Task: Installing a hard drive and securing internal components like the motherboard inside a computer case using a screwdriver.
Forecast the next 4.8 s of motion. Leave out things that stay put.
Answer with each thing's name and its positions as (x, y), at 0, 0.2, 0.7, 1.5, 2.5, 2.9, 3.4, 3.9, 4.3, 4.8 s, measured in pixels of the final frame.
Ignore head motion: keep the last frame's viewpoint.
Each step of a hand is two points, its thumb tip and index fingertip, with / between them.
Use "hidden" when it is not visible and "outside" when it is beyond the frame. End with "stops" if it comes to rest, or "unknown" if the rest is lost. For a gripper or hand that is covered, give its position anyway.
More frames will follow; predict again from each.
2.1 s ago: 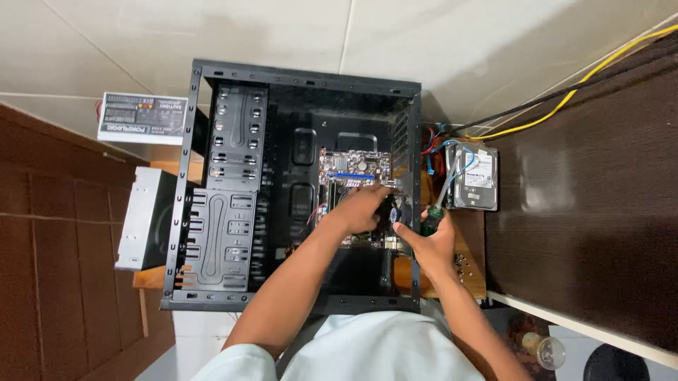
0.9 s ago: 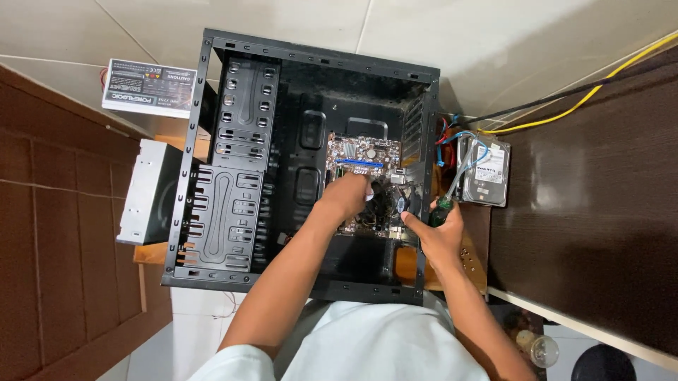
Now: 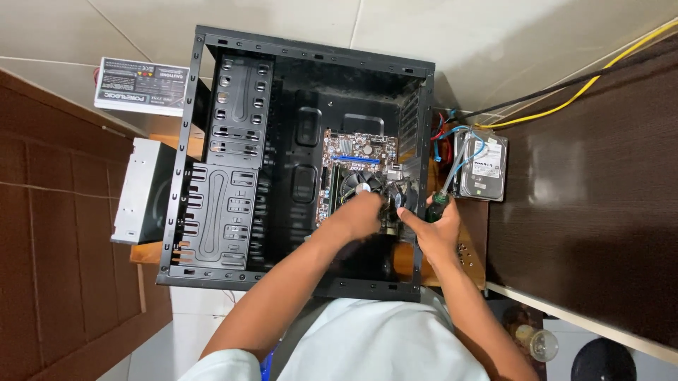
green-handled screwdriver: (444, 189) (444, 189) (445, 188) (495, 221) (460, 224) (465, 214) (466, 218) stops
small silver screw: hidden hidden hidden (504, 167) (463, 178) (483, 165) (506, 171) (513, 176) stops
left hand: (376, 227)/(372, 222) (374, 212)/(370, 204) (399, 229)/(410, 170) (402, 224)/(412, 172) (409, 225)/(413, 175) (407, 228)/(413, 174) (407, 225)/(414, 174) (401, 224)/(412, 173) (404, 225)/(413, 173) (408, 225)/(414, 174)
right hand: (398, 210)/(427, 205) (400, 209)/(429, 204) (401, 207)/(430, 204) (491, 231)/(491, 222) (461, 234)/(452, 225) (433, 240)/(448, 218) (417, 235)/(444, 232) (415, 237)/(439, 236) stops

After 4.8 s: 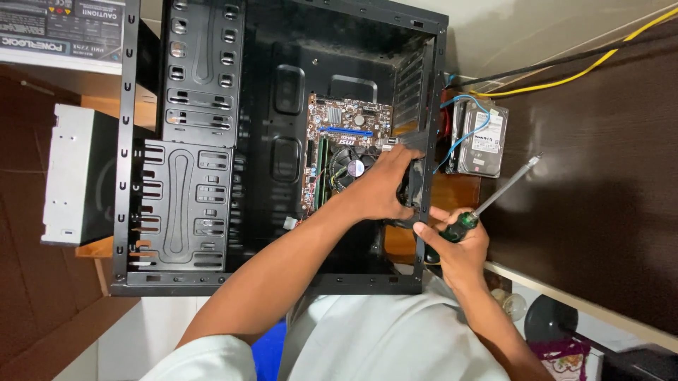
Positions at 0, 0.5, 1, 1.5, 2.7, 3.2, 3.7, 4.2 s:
green-handled screwdriver: (480, 210) (484, 217) stops
small silver screw: (536, 160) (448, 187) (426, 206) (426, 206) (431, 205) (434, 206) (436, 208) (440, 209)
right hand: (420, 228)/(448, 226) (491, 231)/(494, 212) (500, 226)/(495, 213) (498, 224)/(492, 210) (497, 221)/(498, 208) (500, 223)/(495, 211) (496, 225)/(494, 215) (494, 223)/(491, 214)

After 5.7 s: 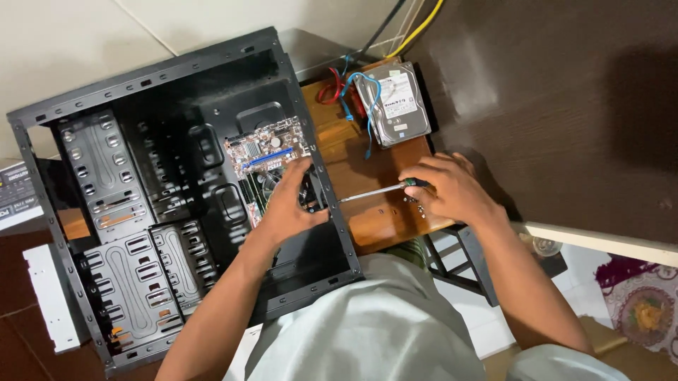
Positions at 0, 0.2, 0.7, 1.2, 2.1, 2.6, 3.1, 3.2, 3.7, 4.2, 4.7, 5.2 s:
green-handled screwdriver: (399, 186) (398, 185) (392, 184) (393, 184) (393, 186) (401, 178) (398, 179) (400, 181) (399, 174) (392, 198) (379, 199) (391, 189)
left hand: (329, 216)/(312, 164) (329, 214)/(310, 161) (335, 211)/(317, 157) (328, 215)/(313, 158) (328, 210)/(314, 159) (323, 213)/(314, 153) stops
right hand: (405, 188)/(402, 179) (404, 188)/(400, 177) (396, 188)/(391, 177) (401, 190)/(393, 177) (400, 190)/(392, 179) (418, 185)/(410, 166) (415, 175)/(406, 166) (418, 177)/(411, 172) (416, 177)/(416, 160) (352, 229)/(375, 227) (348, 223)/(364, 221) (383, 209)/(383, 201)

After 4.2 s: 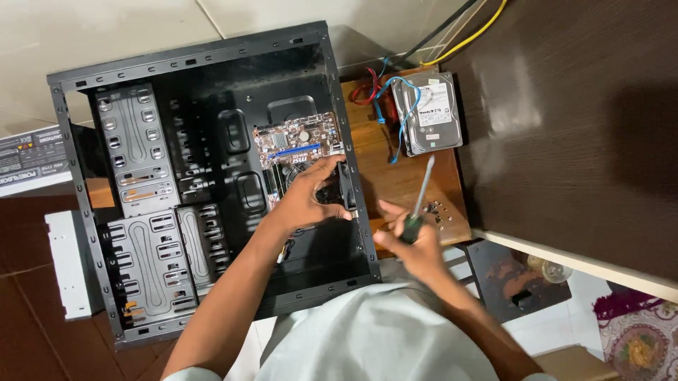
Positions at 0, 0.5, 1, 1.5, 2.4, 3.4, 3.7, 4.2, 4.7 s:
green-handled screwdriver: (417, 208) (406, 208) (415, 198) (428, 202) (429, 189) (437, 185) (433, 191) (393, 196) (403, 184)
right hand: (374, 235)/(396, 236) (372, 228)/(389, 228) (405, 218)/(405, 209) (451, 209)/(436, 190) (435, 198)/(438, 175) (450, 182)/(441, 176) (440, 197)/(438, 183) (370, 207)/(383, 207) (370, 204)/(385, 204)

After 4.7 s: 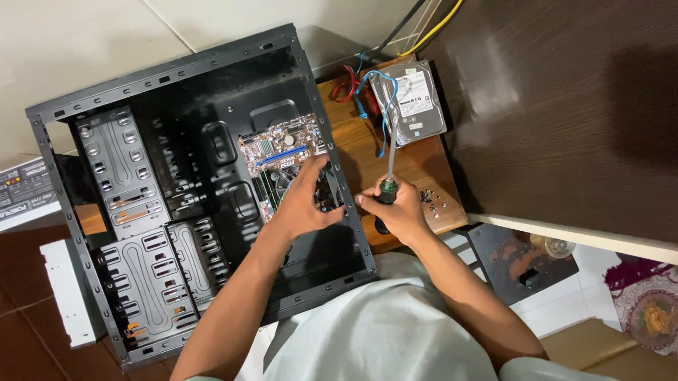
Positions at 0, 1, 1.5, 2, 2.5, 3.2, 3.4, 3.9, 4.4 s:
green-handled screwdriver: (390, 176) (420, 179) (386, 210) (403, 210) (412, 212) (420, 198) (440, 184) (441, 184) (389, 189)
black case fan: (328, 186) (299, 179) (299, 179) (299, 179) (299, 179) (299, 179) (299, 179) (298, 195) (281, 205)
small silver screw: hidden (366, 197) (322, 193) (333, 190) (341, 191) (385, 166) (410, 146) (436, 122) (390, 139)
left hand: (341, 212)/(329, 160) (363, 223)/(365, 198) (324, 186)/(329, 176) (328, 194)/(331, 184) (336, 196)/(338, 186) (316, 196)/(309, 142) (319, 212)/(316, 141) (334, 216)/(325, 158) (336, 215)/(324, 159)
right hand: (360, 199)/(375, 198) (371, 200)/(398, 202) (386, 221)/(386, 200) (414, 222)/(411, 199) (424, 232)/(424, 205) (435, 219)/(426, 202) (450, 197)/(442, 183) (422, 206)/(426, 188) (349, 233)/(373, 206)

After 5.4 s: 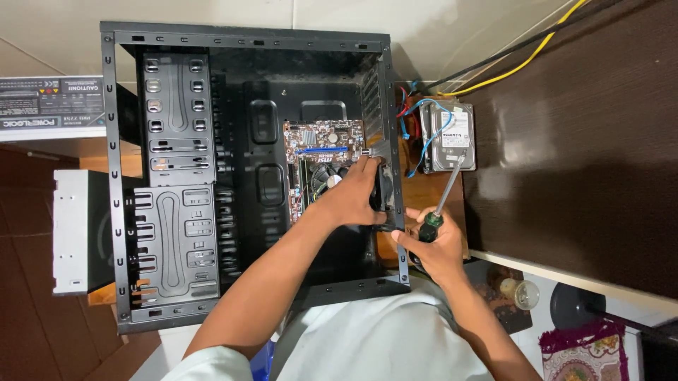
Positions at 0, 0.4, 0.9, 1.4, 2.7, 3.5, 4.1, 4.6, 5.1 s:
green-handled screwdriver: (439, 210) (439, 210) (438, 207) (438, 207) (437, 206) (456, 211) stops
black case fan: (381, 190) (378, 187) (381, 188) (388, 187) (413, 180) (421, 178) (425, 176) stops
small silver screw: (462, 158) (466, 158) (458, 155) (455, 156) (446, 157) (403, 209) stops
right hand: (397, 233)/(420, 223) (395, 233)/(419, 222) (395, 237)/(419, 222) (391, 241)/(415, 222) (414, 226)/(418, 213) (461, 210)/(461, 207) stops

